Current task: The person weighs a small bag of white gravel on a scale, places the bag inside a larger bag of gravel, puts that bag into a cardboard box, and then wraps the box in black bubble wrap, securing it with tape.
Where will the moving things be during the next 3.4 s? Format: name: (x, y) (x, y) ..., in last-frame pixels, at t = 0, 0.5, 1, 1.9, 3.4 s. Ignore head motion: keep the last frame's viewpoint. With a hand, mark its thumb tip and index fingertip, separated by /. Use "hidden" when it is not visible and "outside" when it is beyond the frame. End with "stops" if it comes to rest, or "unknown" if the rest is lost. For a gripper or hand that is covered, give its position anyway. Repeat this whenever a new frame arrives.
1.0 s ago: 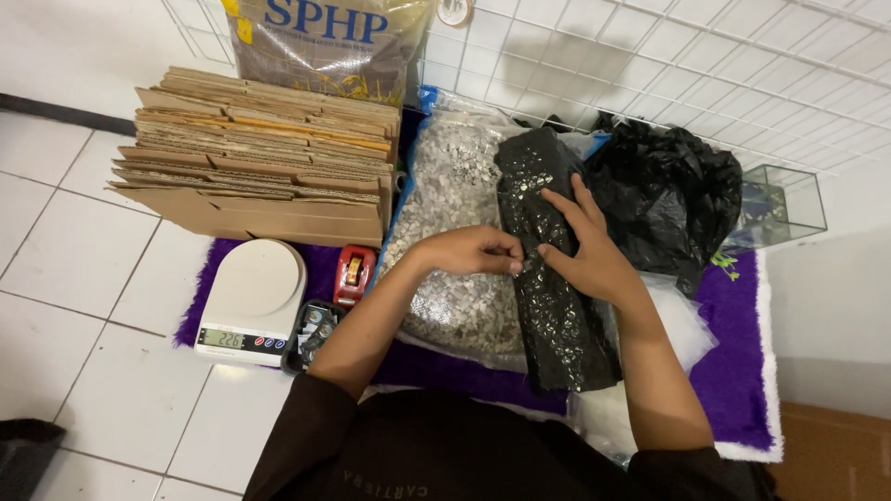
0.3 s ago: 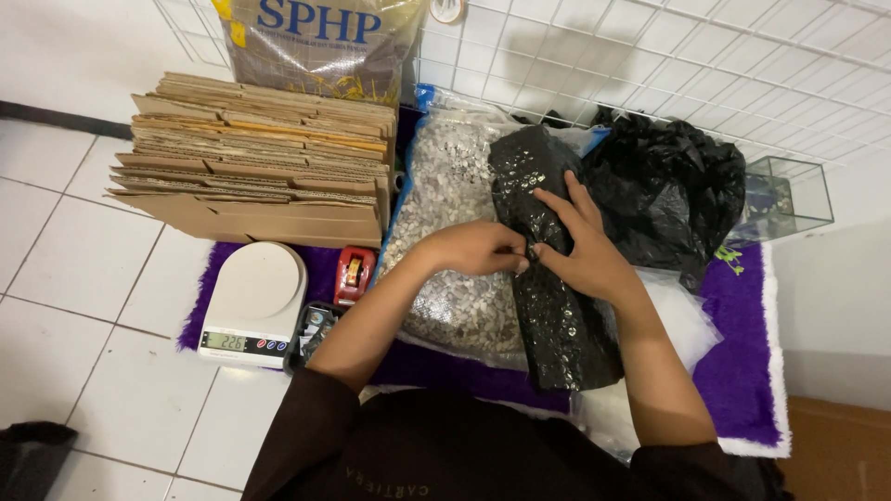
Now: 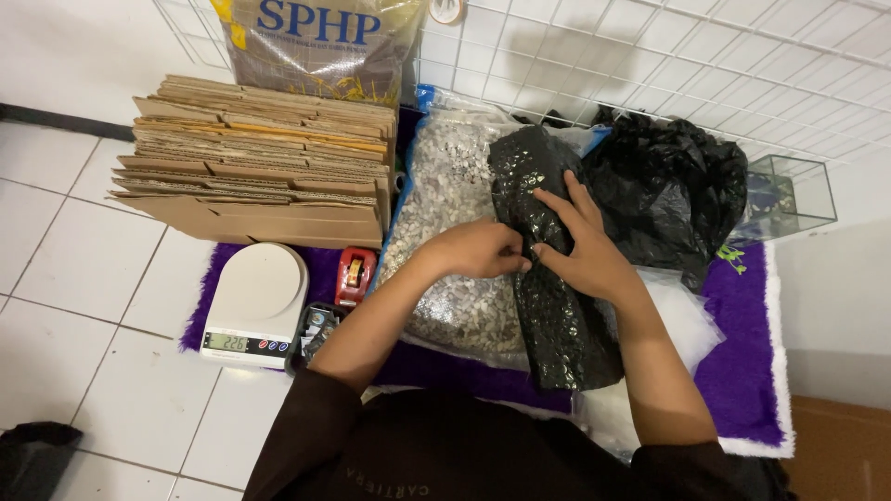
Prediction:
left hand: (525, 268)/(513, 267) (523, 272)/(507, 271) (527, 268)/(499, 269) (541, 327)/(539, 263) (540, 262)/(492, 210)
right hand: (537, 248)/(534, 191) (537, 248)/(534, 191) (542, 245)/(539, 188) (539, 245)/(537, 187) (565, 255)/(557, 239)

